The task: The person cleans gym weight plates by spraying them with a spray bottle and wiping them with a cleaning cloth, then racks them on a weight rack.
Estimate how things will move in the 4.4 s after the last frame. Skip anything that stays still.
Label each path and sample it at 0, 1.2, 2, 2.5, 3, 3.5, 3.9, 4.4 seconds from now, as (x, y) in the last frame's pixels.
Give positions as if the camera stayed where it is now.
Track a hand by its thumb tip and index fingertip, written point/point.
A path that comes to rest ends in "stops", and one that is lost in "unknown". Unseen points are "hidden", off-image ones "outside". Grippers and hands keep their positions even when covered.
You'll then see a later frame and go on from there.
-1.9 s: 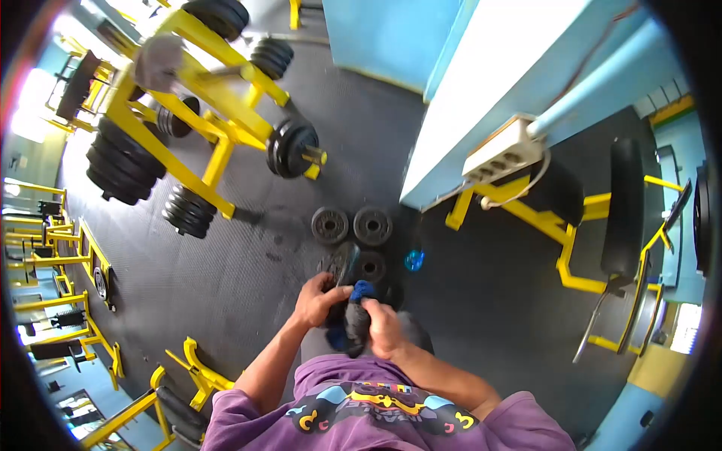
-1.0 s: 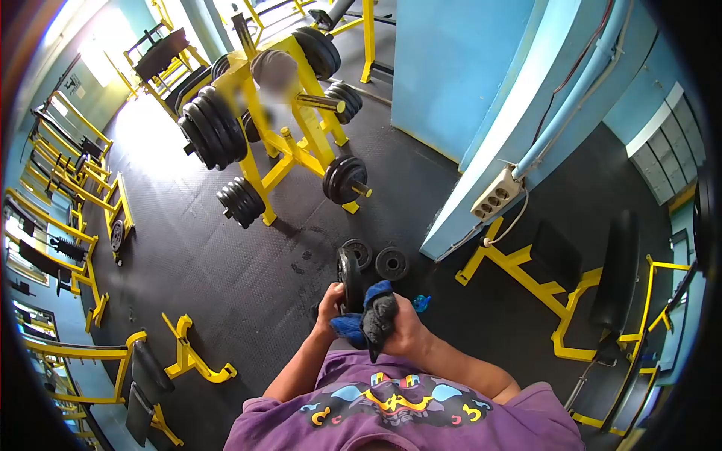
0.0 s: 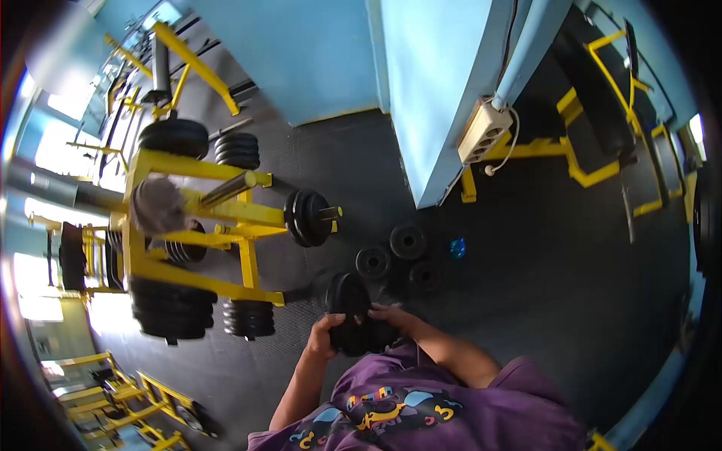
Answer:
black weight plate: (349, 310) (337, 214) (325, 214) stops
blue and gray cleaning cloth: (381, 330) (345, 238) (339, 250) (358, 263) (319, 297) (326, 403) outside (545, 365)
left hand: (335, 316)/(354, 314) (339, 193)/(334, 186) (330, 197)/(328, 189) (349, 269)/(347, 258) (318, 302)/(314, 292) (303, 405)/(294, 400) outside (490, 372)/(484, 347)
right hand: (366, 316)/(356, 307) (348, 219)/(343, 224) (329, 232)/(333, 245) (359, 264)/(356, 256) (321, 311)/(319, 278) (366, 401)/(371, 390) (465, 385)/(458, 356) (549, 353)/(533, 344)

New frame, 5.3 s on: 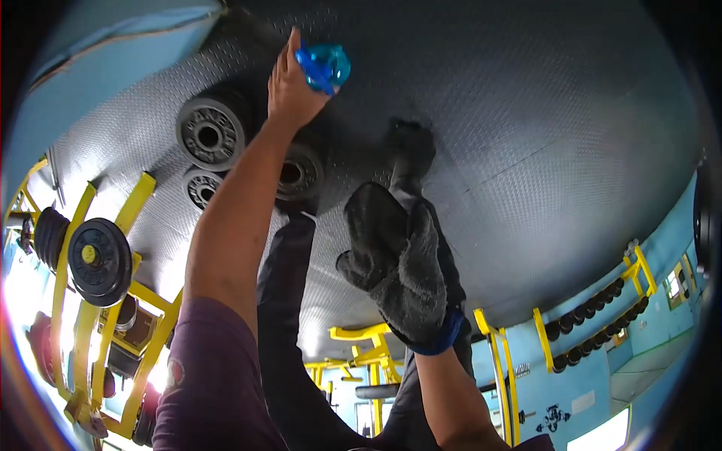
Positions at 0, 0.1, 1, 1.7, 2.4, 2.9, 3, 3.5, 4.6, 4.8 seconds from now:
black weight plate: (210, 134) (210, 134) (210, 134) (210, 134) (210, 134) (215, 131) (219, 127) (197, 165) outside outside
blue and gray cleaning cloth: (400, 265) (385, 248) (369, 262) (250, 159) (202, 138) (272, 188) (269, 209) (229, 257) hidden hidden
blue spray bottle: (325, 68) (331, 63) (288, 108) (310, 89) stops
left hand: (335, 86)/(297, 33) (343, 76)/(307, 33) (284, 104)/(252, 91) (206, 165)/(206, 156) (166, 186)/(167, 179) (226, 161)/(204, 147) (239, 159)/(211, 140) (186, 205)/(191, 186) outside unknown
right hand: (426, 249)/(393, 202) (411, 250)/(389, 204) (366, 259)/(375, 226) (227, 161)/(231, 132) (201, 144)/(180, 129) (287, 194)/(284, 181) (286, 217)/(278, 201) (243, 300)/(235, 267) unknown

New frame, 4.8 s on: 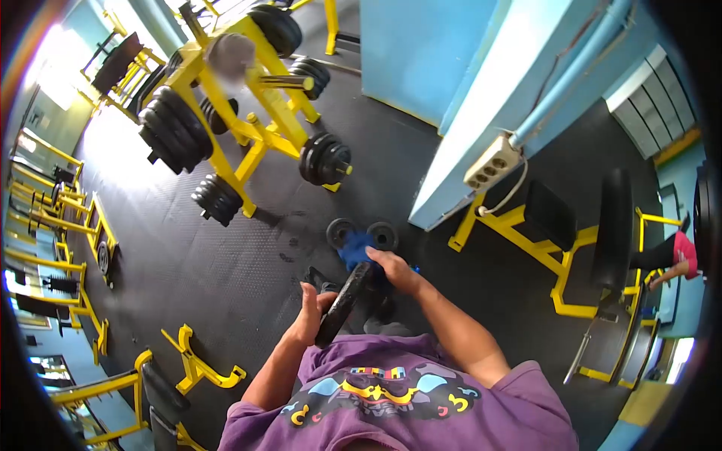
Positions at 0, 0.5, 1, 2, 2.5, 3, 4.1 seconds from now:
black weight plate: (343, 304) (260, 261) (178, 206) (313, 60) (293, 57) (274, 59) (253, 60)
blue and gray cleaning cloth: (359, 250) (260, 255) (283, 269) (300, 120) (283, 120) (265, 120) (308, 190)
left hand: (296, 284)/(352, 299) (244, 237)/(282, 256) (189, 222)/(211, 224) (313, 58)/(310, 55) (295, 55)/(289, 52) (276, 57)/(271, 53) (304, 204)/(304, 180)
right hand: (364, 262)/(354, 270) (285, 250)/(263, 241) (282, 247)/(292, 245) (323, 92)/(322, 96) (298, 93)/(295, 98) (276, 89)/(272, 97) (331, 193)/(334, 196)

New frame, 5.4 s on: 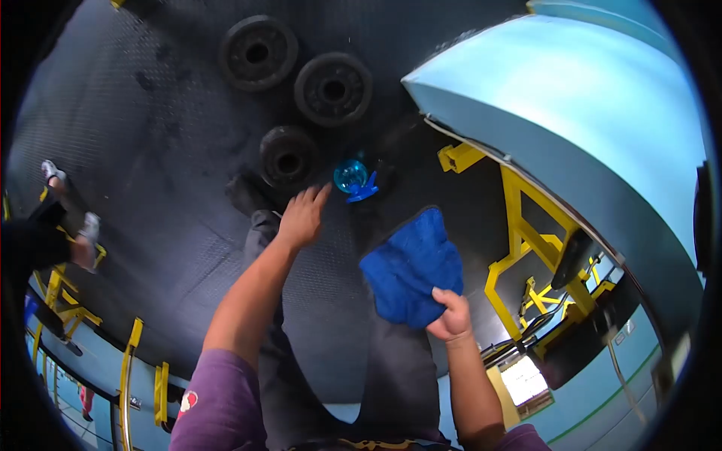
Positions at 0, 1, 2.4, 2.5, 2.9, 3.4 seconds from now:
black weight plate: (333, 89) (333, 89) (333, 89) (333, 89) (334, 88) (314, 112)
blue and gray cleaning cloth: (413, 268) (415, 193) (372, 107) (393, 108) (417, 186) (325, 245)
blue spray bottle: (354, 180) (366, 159) (346, 168) stops
left hand: (317, 213)/(326, 183) (369, 160)/(362, 135) (295, 138)/(291, 120) (323, 128)/(317, 103) (350, 124)/(345, 98) (306, 153)/(325, 153)
right hand: (435, 292)/(422, 267) (432, 203)/(428, 188) (373, 114)/(377, 108) (394, 107)/(397, 116) (436, 186)/(430, 187) (319, 330)/(326, 245)

